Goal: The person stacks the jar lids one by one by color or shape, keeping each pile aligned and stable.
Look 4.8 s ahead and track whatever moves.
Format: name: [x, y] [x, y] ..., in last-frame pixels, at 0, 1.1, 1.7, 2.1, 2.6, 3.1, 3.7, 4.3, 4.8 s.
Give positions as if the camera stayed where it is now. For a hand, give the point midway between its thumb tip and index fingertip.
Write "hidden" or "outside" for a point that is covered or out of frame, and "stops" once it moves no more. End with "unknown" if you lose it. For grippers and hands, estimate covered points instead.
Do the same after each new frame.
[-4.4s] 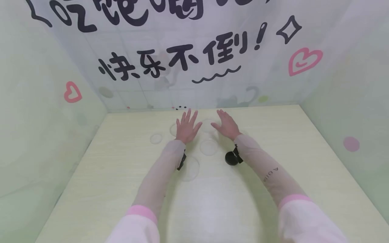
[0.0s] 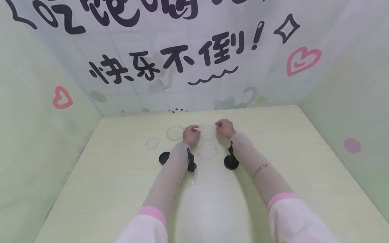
clear round jar lid: [207, 133] [199, 132] [192, 144] [188, 151] [187, 159] [185, 165] [184, 170] stops
right hand: [217, 126] [209, 126] [201, 138] [198, 146] [194, 151] [192, 156] [191, 160] stops

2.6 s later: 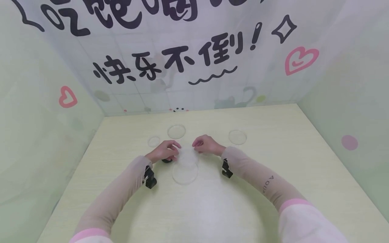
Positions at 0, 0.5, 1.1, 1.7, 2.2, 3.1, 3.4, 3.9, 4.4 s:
clear round jar lid: [187, 157] [186, 162] [185, 166] stops
left hand: [180, 151] [179, 155] [178, 158] [178, 160] [178, 161] [178, 162] [178, 162] [178, 158] [176, 148]
right hand: [195, 149] [192, 153] [192, 158] [191, 159] [192, 159] [192, 160] [192, 160] [192, 157] [190, 148]

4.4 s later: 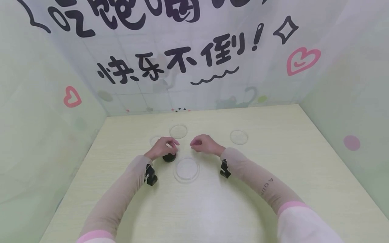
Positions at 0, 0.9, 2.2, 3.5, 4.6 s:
clear round jar lid: [179, 132] [179, 132] [179, 131] [180, 133] [183, 138]
left hand: [178, 148] [173, 137] [171, 130] [172, 133] [175, 138]
right hand: [192, 147] [189, 134] [188, 130] [188, 131] [192, 136]

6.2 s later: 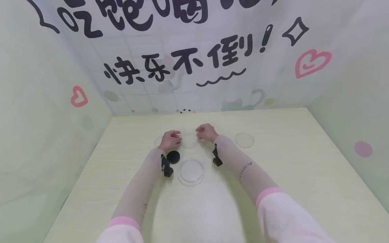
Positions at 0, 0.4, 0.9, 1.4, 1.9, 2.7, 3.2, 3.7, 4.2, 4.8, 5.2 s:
clear round jar lid: [189, 139] [189, 136] [189, 139] [189, 144] [190, 149] [190, 155] [191, 162] [191, 165] [192, 168] [191, 171] [191, 172]
left hand: [181, 136] [181, 134] [182, 136] [182, 141] [183, 144] [183, 148] [184, 154] [184, 157] [184, 159] [184, 162] [185, 164]
right hand: [198, 134] [198, 133] [199, 135] [200, 139] [200, 143] [197, 147] [198, 154] [198, 157] [198, 160] [198, 161] [199, 163]

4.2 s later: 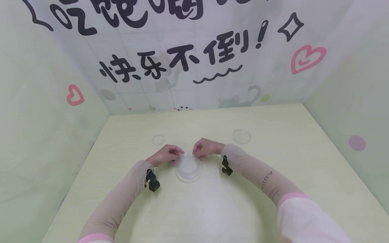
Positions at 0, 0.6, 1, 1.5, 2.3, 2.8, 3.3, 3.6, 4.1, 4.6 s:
left hand: [182, 156] [182, 159] [182, 161] [183, 160] [182, 157] [182, 149] [193, 142] [201, 137] [211, 134] [224, 136]
right hand: [195, 157] [196, 159] [196, 160] [196, 159] [195, 155] [197, 144] [208, 138] [214, 135] [226, 131] [240, 127]

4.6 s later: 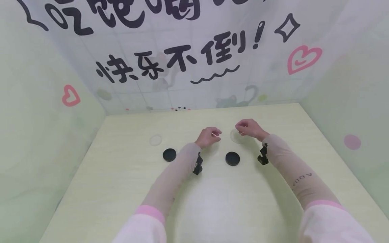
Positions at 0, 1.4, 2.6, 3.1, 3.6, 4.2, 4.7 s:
clear round jar lid: [239, 136] [240, 136] [237, 139] [237, 139] [236, 136] [225, 132] [214, 134]
left hand: [222, 136] [235, 135] [232, 139] [231, 137] [230, 134] [219, 130] [208, 130]
right hand: [237, 127] [248, 132] [246, 135] [246, 135] [245, 132] [235, 127] [224, 129]

